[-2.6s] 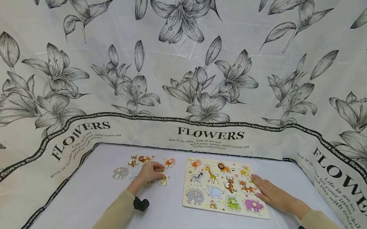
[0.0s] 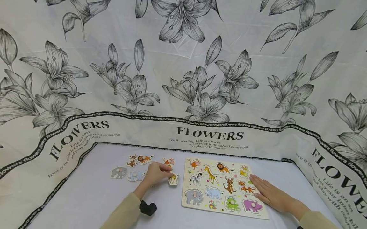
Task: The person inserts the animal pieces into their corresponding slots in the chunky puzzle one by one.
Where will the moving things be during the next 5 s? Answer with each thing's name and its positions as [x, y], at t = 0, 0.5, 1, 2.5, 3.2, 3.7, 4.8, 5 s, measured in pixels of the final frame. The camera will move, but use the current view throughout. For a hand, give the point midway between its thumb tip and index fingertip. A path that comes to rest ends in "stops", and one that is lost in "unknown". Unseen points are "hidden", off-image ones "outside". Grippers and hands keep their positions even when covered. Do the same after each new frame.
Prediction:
giraffe puzzle piece: [173, 179] [185, 179] [195, 179] [210, 177] stops
left hand: [178, 172] [191, 172] [200, 172] [215, 172] [217, 172] [218, 172] [215, 173] [212, 171]

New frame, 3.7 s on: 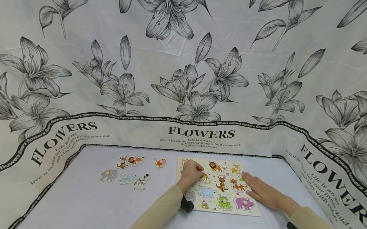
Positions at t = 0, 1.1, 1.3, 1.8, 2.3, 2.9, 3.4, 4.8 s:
left hand: [210, 171] [207, 172] [204, 171] [191, 168] [174, 163] [165, 161] [168, 162] [168, 162]

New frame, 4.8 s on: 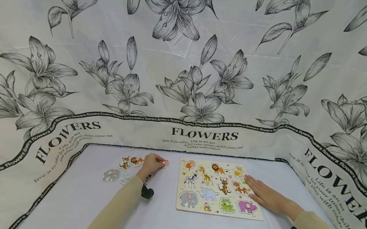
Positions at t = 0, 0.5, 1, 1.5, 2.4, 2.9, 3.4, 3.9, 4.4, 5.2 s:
orange monkey puzzle piece: [164, 163] [164, 164] [167, 164] [174, 165] [189, 166] stops
left hand: [170, 163] [171, 162] [173, 163] [182, 163] [193, 164] [195, 164] [196, 164] [197, 164] [196, 164] [195, 167]

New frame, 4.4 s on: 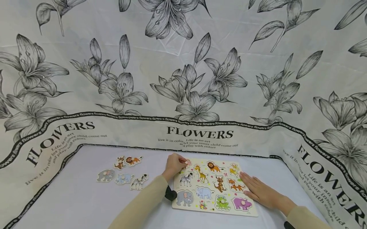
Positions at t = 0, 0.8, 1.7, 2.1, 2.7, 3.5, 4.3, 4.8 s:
left hand: [192, 163] [191, 166] [174, 170] [162, 168] [151, 169] [149, 174] [149, 178] [148, 179]

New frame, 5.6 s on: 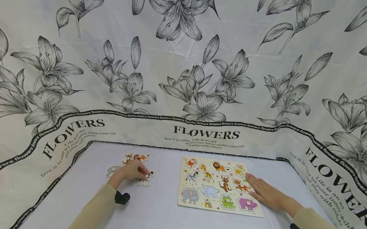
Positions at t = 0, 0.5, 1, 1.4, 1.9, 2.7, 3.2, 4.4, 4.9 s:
zebra puzzle piece: [145, 179] [146, 179] [149, 177] [157, 179] [168, 181] [183, 181] [189, 180] stops
left hand: [154, 176] [155, 175] [157, 173] [164, 174] [175, 177] [190, 177] [195, 177] [199, 174] [199, 175]

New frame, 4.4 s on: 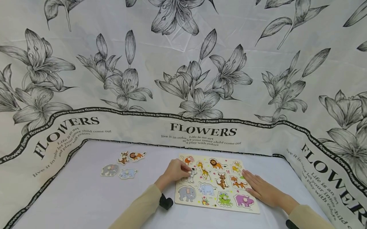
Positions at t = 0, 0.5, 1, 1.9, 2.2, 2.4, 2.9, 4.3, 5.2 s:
left hand: [196, 172] [196, 172] [197, 173] [195, 175] [194, 177] [190, 176] [178, 173] [141, 166] [135, 171]

